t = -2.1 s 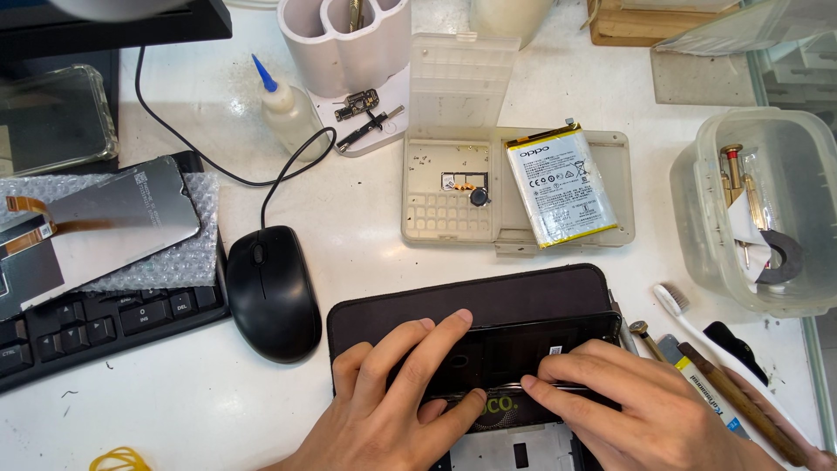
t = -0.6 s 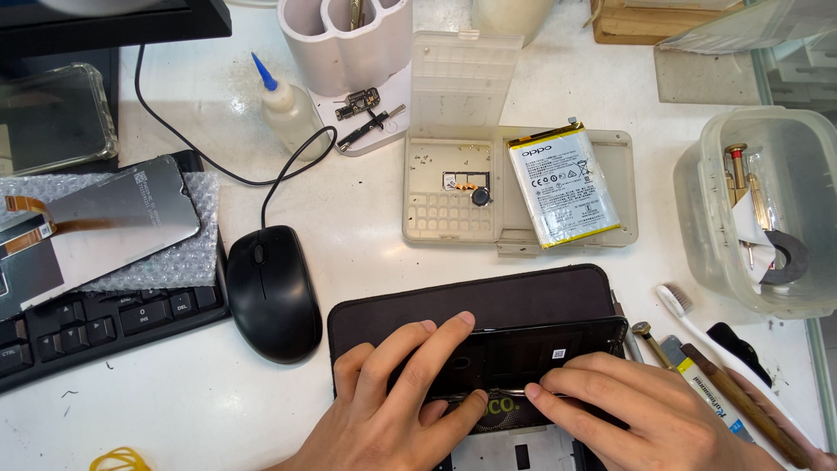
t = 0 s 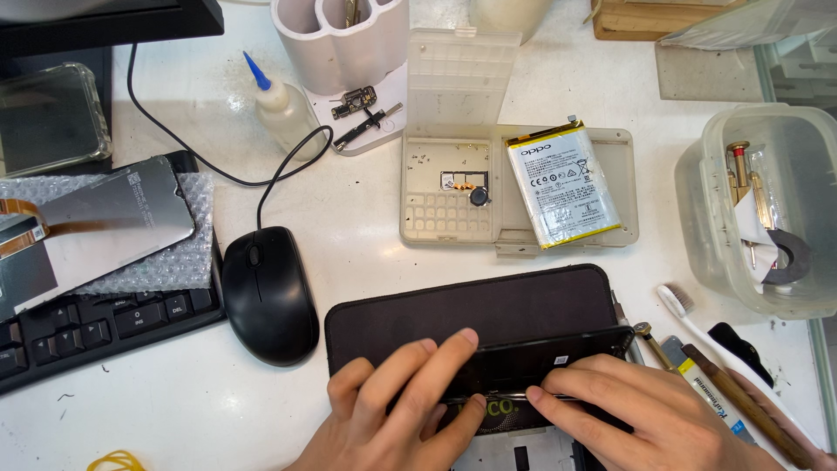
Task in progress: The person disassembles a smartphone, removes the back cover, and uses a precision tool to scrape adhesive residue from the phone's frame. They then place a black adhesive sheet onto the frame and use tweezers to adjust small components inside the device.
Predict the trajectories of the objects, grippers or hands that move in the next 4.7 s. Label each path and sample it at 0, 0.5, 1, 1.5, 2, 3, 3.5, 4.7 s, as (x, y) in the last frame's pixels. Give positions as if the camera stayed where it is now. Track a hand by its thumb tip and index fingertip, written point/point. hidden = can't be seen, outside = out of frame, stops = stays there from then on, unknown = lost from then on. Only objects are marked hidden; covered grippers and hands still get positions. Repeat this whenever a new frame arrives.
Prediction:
left hand: (458, 414)/(480, 416) (477, 426)/(475, 413) (461, 414)/(479, 418) (457, 417)/(484, 417) (458, 417)/(485, 417) (454, 411)/(486, 414) (457, 415)/(485, 410) (461, 429)/(478, 407)

